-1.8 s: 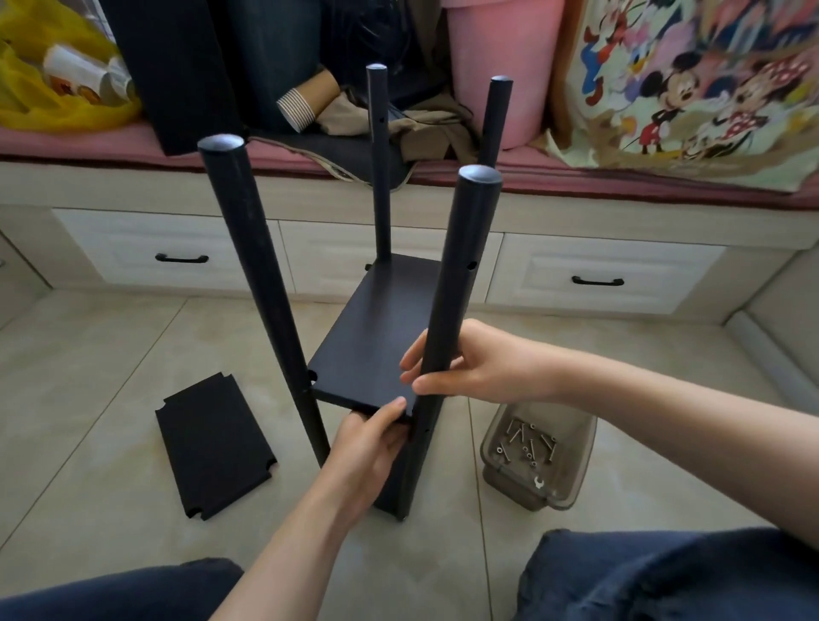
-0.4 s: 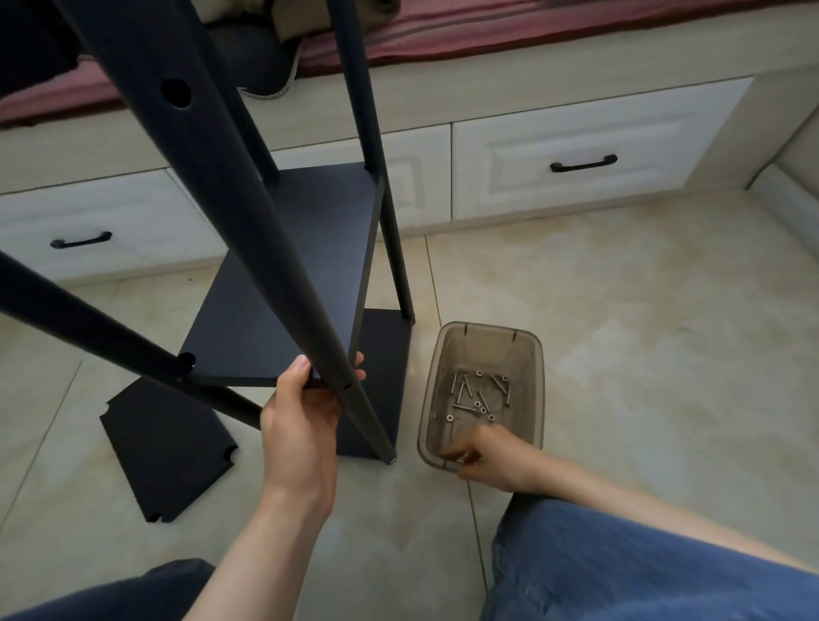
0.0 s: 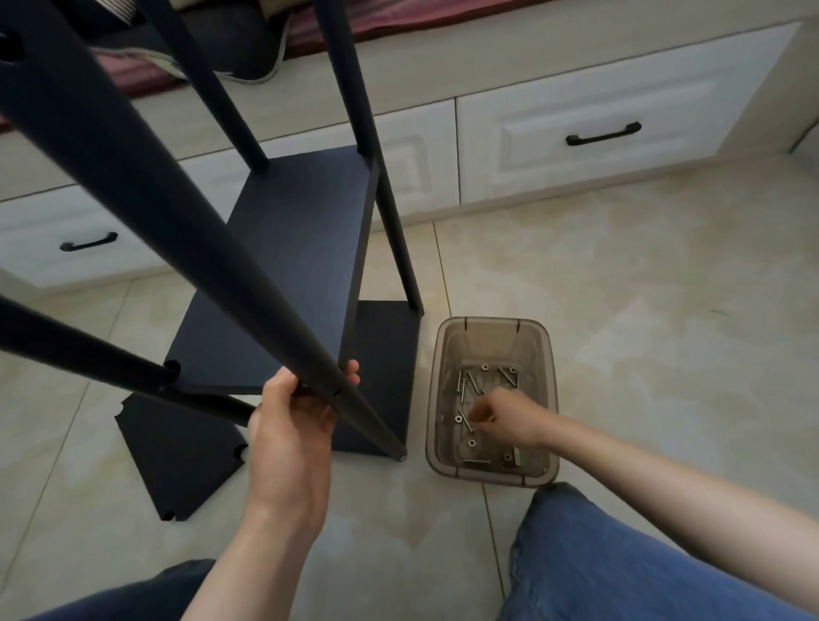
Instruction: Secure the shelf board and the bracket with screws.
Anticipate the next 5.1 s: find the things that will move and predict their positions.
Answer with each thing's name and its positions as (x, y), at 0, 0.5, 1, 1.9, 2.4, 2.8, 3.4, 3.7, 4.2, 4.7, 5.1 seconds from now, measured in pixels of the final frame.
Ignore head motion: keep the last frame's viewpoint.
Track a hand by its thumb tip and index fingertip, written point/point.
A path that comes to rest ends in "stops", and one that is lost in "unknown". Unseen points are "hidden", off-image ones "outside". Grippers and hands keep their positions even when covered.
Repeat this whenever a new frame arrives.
black four-legged shelf rack: (284, 269) (288, 265) (289, 269) (256, 278) (213, 292) (221, 289) stops
long silver screw: hidden hidden hidden (389, 454) (358, 437) (348, 417) (341, 411) (336, 408) (334, 404) stops
left hand: (294, 363)/(322, 377) (297, 367)/(322, 384) (304, 362)/(323, 376) (326, 383)/(346, 372) (305, 385)/(308, 383) (289, 380)/(322, 369) (290, 383)/(316, 376) (288, 385)/(310, 373) (289, 380)/(310, 368) stops
right hand: (475, 425)/(472, 423) (485, 432)/(469, 419) (483, 426)/(475, 429) (397, 443)/(387, 436) (372, 447)/(372, 444) (358, 435)/(359, 427) (339, 429)/(349, 416) (340, 417)/(343, 408) (340, 408)/(338, 407) (334, 410)/(333, 410) (339, 409)/(340, 403)

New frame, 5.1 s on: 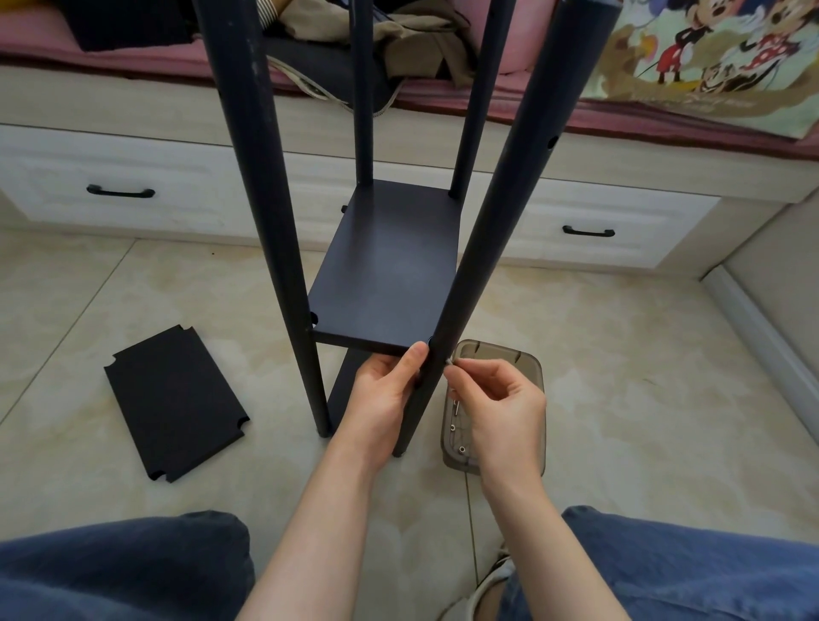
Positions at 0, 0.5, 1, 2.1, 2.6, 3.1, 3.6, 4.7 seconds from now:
left hand: (422, 337)/(435, 332) (423, 338)/(439, 332) (422, 338)/(441, 331) (422, 338)/(438, 330) (423, 340)/(443, 335) (425, 340)/(438, 335) (424, 344)/(424, 359) (440, 365)/(426, 310)
right hand: (449, 368)/(455, 362) (451, 366)/(453, 362) (450, 370)/(452, 360) (450, 368)/(455, 364) (454, 366)/(453, 362) (453, 363)/(455, 361) (449, 365)/(438, 314) (436, 307)/(419, 321)

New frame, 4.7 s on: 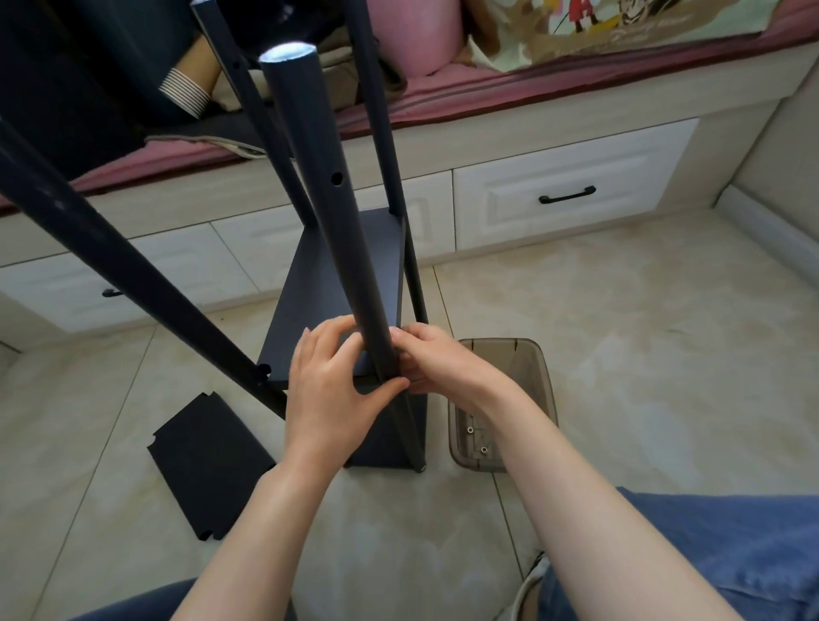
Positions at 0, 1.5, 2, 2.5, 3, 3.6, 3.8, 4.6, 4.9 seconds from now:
black four-legged shelf rack: (335, 294) (354, 292) (356, 290) (345, 295) (330, 295) (260, 286) (239, 279) (189, 360) (198, 389)
left hand: (401, 382)/(375, 333) (396, 367)/(371, 335) (399, 365)/(377, 335) (400, 376)/(381, 336) (397, 374)/(383, 331) (303, 363)/(290, 314) (258, 356)/(253, 312) (189, 415)/(186, 387) (208, 447)/(204, 426)
right hand: (386, 327)/(380, 342) (485, 445)/(487, 433) (496, 429)/(492, 425) (447, 341)/(433, 351) (402, 354)/(388, 379) (315, 333)/(307, 358) (298, 342)/(292, 368) (272, 370)/(276, 381) (275, 392)/(285, 396)

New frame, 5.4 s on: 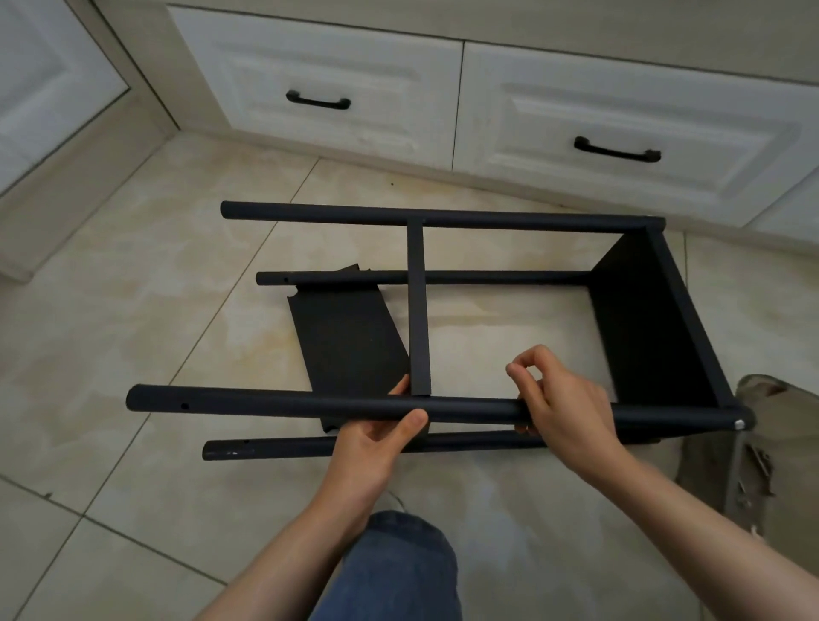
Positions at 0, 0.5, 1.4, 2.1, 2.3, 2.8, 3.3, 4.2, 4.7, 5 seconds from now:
small silver nut: hidden hidden hidden (444, 403) (441, 399) (435, 388) hidden hidden hidden hidden
left hand: (425, 417)/(410, 379) (414, 432)/(409, 425) (422, 433)/(429, 356) (427, 434)/(431, 363) (426, 432)/(428, 365) (430, 430)/(436, 358) (433, 427)/(440, 353) stops
right hand: (511, 365)/(516, 372) (500, 382)/(507, 387) (495, 392)/(503, 392) (440, 390)/(437, 403) (423, 401)/(419, 405) (435, 379)/(432, 391) (444, 373)/(446, 382) (433, 394)/(426, 396) (431, 403)/(426, 409) (430, 407)/(421, 415)

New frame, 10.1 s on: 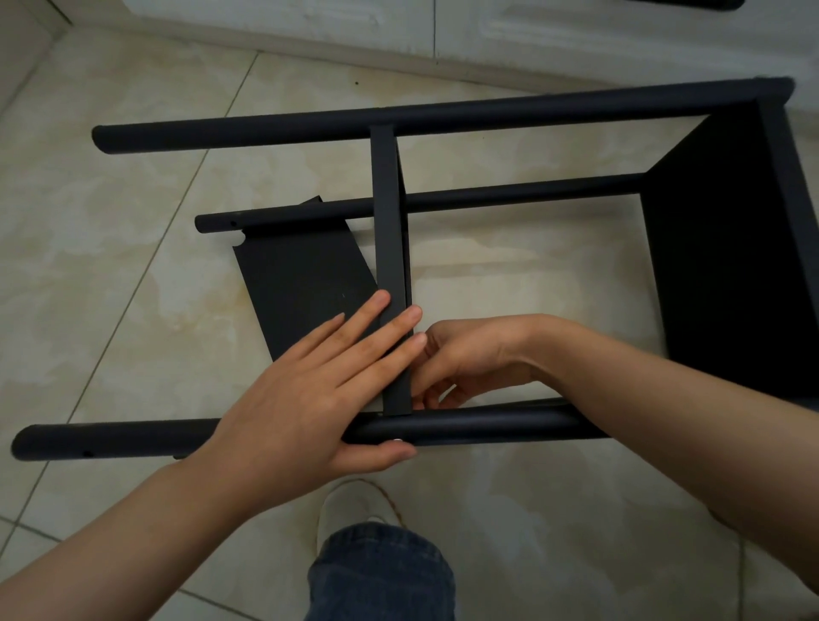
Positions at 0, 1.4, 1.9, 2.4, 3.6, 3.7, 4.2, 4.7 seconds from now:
black four-legged shelf rack: (393, 275) (395, 274) (396, 273) (396, 274) (403, 297) (405, 298) (427, 242) hidden
long silver screw: hidden hidden hidden hidden (417, 406) (418, 412) (484, 350) hidden
left hand: (414, 443)/(417, 330) (416, 433)/(415, 327) (417, 429)/(416, 322) (423, 429)/(418, 324) (263, 392)/(281, 386) (261, 393)/(282, 387) (139, 253)/(207, 242) unknown
right hand: (403, 401)/(392, 410) (402, 399)/(395, 406) (409, 395)/(410, 412) (405, 391)/(408, 397) (499, 400)/(455, 372) (511, 394)/(461, 373) (580, 359)/(532, 320) outside

